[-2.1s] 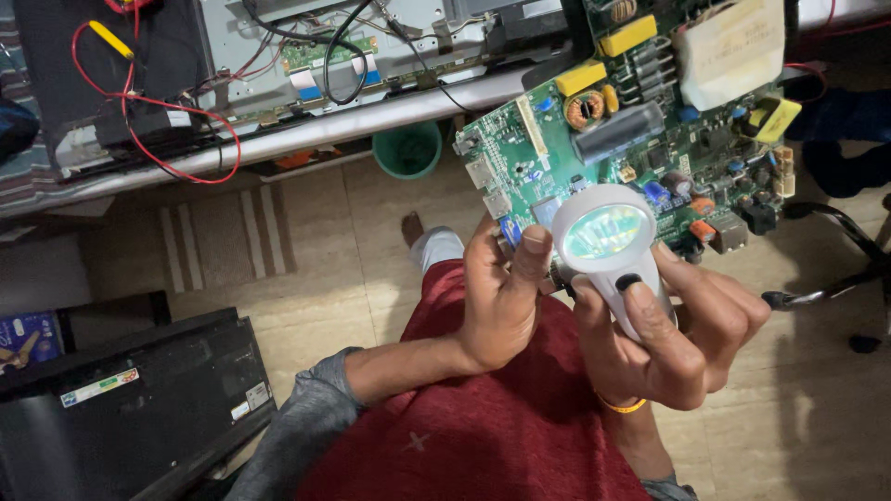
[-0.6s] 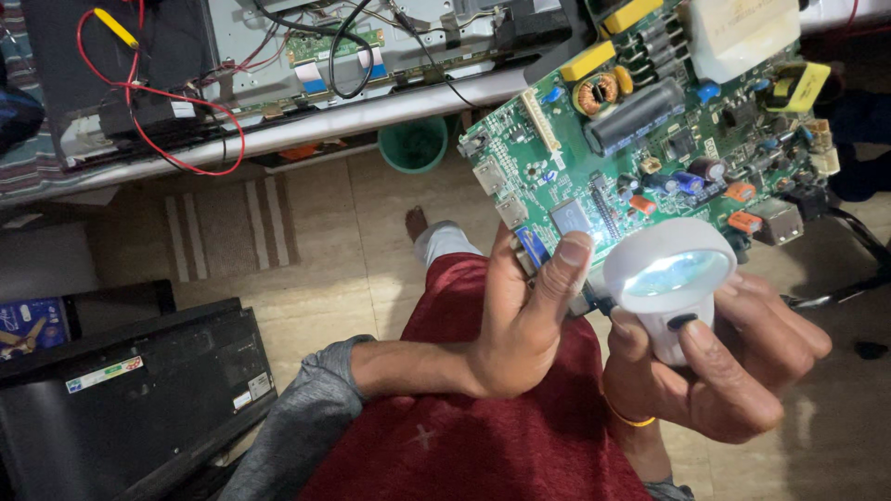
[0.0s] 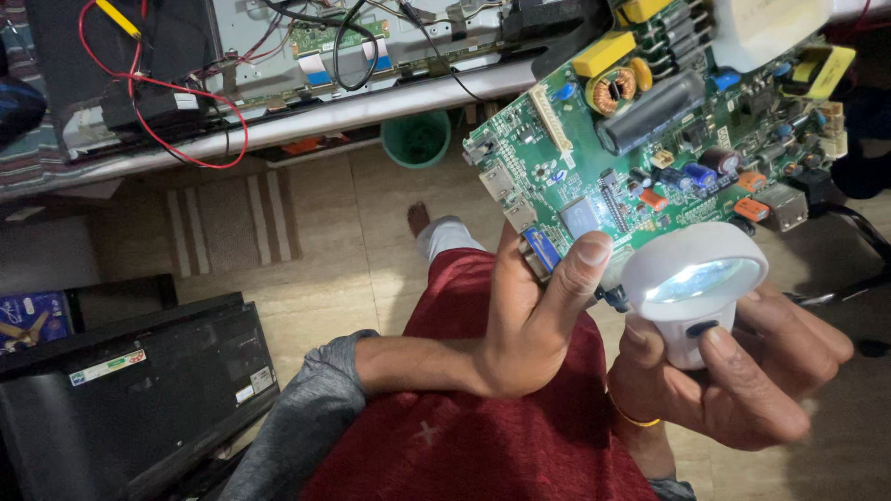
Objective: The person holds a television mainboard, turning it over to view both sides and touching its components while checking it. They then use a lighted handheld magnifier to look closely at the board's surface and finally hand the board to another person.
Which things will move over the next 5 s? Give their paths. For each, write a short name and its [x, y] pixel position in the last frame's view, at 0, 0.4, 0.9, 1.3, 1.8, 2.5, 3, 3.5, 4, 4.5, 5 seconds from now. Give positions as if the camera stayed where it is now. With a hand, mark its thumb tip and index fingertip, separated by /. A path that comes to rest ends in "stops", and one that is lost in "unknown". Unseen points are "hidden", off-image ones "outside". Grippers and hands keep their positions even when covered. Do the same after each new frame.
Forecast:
green television mainboard: [671, 125] [687, 136] [674, 142] [680, 143] [691, 144] [703, 157] [700, 163] [725, 157] [737, 136] [744, 120] [732, 117]
white lighted handheld magnifier: [695, 295] [690, 303] [687, 308] [695, 308] [708, 313] [709, 316] [712, 318] [748, 312] [750, 285] [759, 275] [754, 276]
left hand: [595, 244]/[607, 221] [597, 250]/[606, 232] [583, 256]/[586, 239] [582, 256]/[584, 234] [580, 256]/[583, 225] [592, 264]/[597, 237] [594, 265]/[599, 251] [610, 256]/[609, 232] [620, 237]/[620, 214] [622, 222]/[620, 194] [620, 217]/[620, 189]
right hand: [638, 320]/[723, 342] [637, 330]/[718, 355] [634, 337]/[714, 363] [644, 333]/[719, 359] [648, 342]/[730, 364] [654, 341]/[732, 366] [651, 347]/[729, 368] [683, 337]/[768, 362] [686, 317]/[767, 335] [692, 309]/[778, 325] [690, 308]/[774, 324]

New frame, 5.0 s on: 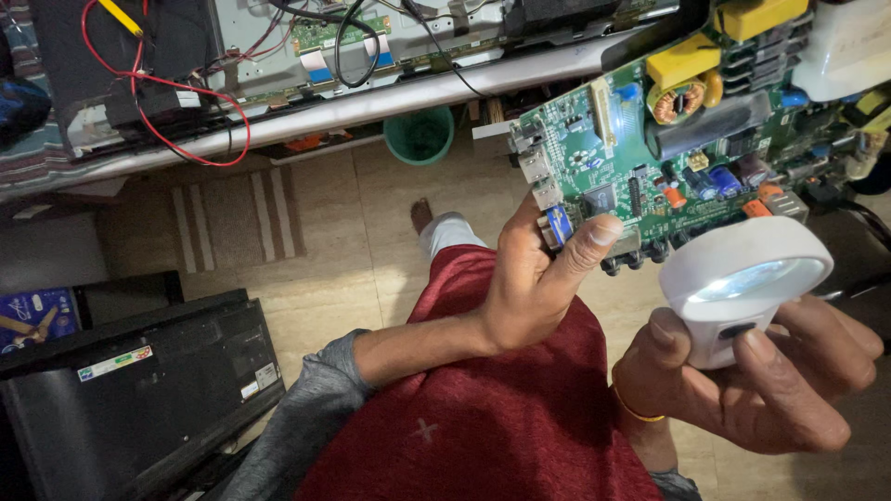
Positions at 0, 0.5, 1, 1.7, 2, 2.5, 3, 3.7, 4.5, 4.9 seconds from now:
green television mainboard: [721, 131] [708, 135] [707, 140] [693, 132] [692, 128] [702, 122] [704, 120] [684, 115] [667, 111] [624, 102]
white lighted handheld magnifier: [739, 292] [725, 294] [683, 260] [683, 258] [671, 260] [682, 256] [693, 254] [674, 249] [650, 239] [764, 253]
left hand: [608, 229]/[611, 200] [609, 225]/[606, 198] [603, 233]/[603, 202] [597, 228]/[599, 191] [596, 222]/[599, 190] [603, 217]/[607, 185] [605, 219]/[611, 184] [590, 210]/[599, 185] [583, 203]/[590, 189] [557, 180]/[561, 192]
right hand: [676, 322]/[758, 341] [663, 321]/[745, 345] [621, 282]/[701, 303] [621, 283]/[703, 305] [609, 286]/[694, 306] [621, 286]/[709, 304] [634, 281]/[722, 298] [619, 277]/[708, 290] [600, 272]/[686, 277] [725, 289]/[785, 247]

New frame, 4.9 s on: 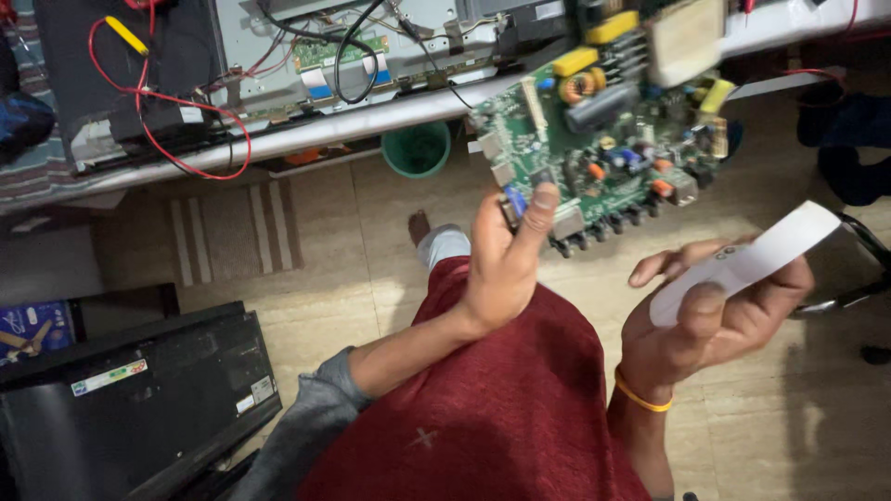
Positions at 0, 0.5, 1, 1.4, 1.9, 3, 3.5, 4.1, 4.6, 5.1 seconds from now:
green television mainboard: [610, 120] [585, 105] [629, 102] [708, 30] outside outside outside outside outside outside
white lighted handheld magnifier: [745, 263] [651, 254] [682, 221] [828, 27] outside hidden outside stops
left hand: [547, 193]/[551, 205] [527, 166]/[537, 154] [576, 160]/[582, 145] [657, 68]/[659, 51] outside outside outside outside outside outside
right hand: [708, 298]/[765, 258] [691, 251]/[680, 238] [717, 226]/[726, 206] outside outside outside outside outside outside outside

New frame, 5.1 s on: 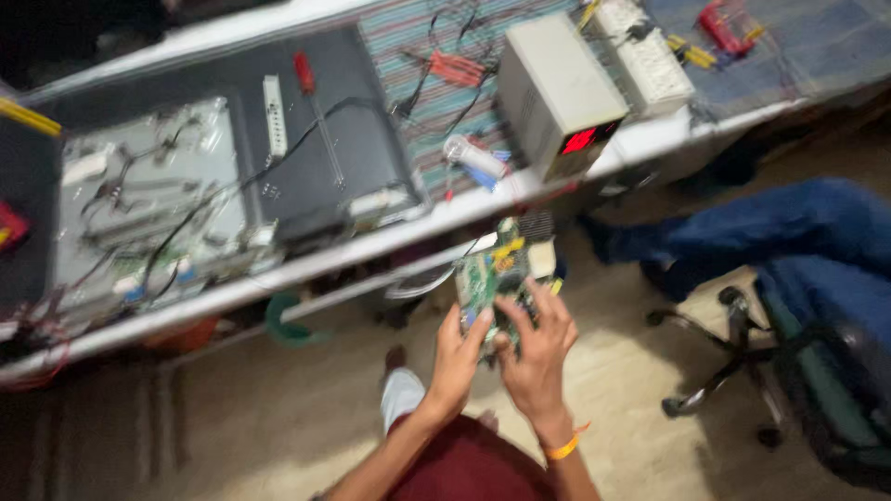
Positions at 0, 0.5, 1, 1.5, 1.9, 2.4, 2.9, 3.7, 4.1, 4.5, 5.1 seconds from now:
green television mainboard: [511, 283] [527, 287] [539, 303] [526, 305] [530, 311] [550, 314] [557, 320] [570, 321] [562, 312] [549, 313] [554, 317]
left hand: [488, 313]/[491, 299] [505, 321]/[508, 306] [510, 326]/[517, 314] [496, 326]/[502, 317] [501, 330]/[507, 320] [521, 336]/[527, 330] [528, 340]/[536, 332] [538, 345]/[544, 336] [527, 338]/[533, 329] [517, 338]/[524, 328] [523, 344]/[529, 336]
right hand: [495, 330]/[501, 296] [509, 334]/[515, 301] [551, 341]/[553, 328] [552, 358]/[558, 346] [566, 376]/[578, 359] [587, 385]/[570, 380] [565, 383]/[557, 375] [576, 389]/[567, 379] [584, 388]/[567, 384] [574, 388]/[560, 386] [576, 392]/[565, 391]

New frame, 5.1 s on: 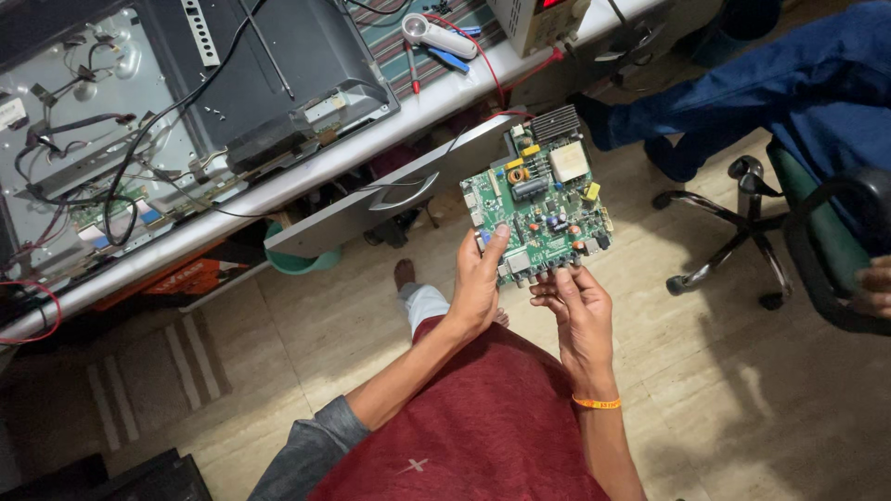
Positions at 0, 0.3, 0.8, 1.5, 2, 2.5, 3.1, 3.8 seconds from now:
green television mainboard: [536, 198] [536, 198] [524, 189] [527, 191] [529, 191] [539, 186] [644, 223] [731, 238]
left hand: [502, 230]/[510, 222] [501, 231]/[508, 222] [509, 220]/[509, 212] [510, 219]/[508, 215] [511, 219]/[512, 213] [518, 209]/[521, 199] [598, 224]/[606, 227] [549, 272]/[554, 285]
right hand: [563, 272]/[552, 273] [563, 275]/[552, 274] [550, 265]/[552, 246] [546, 242]/[528, 217] [550, 232]/[525, 212] [592, 233]/[593, 219] [659, 262]/[655, 245] [767, 271]/[770, 256]

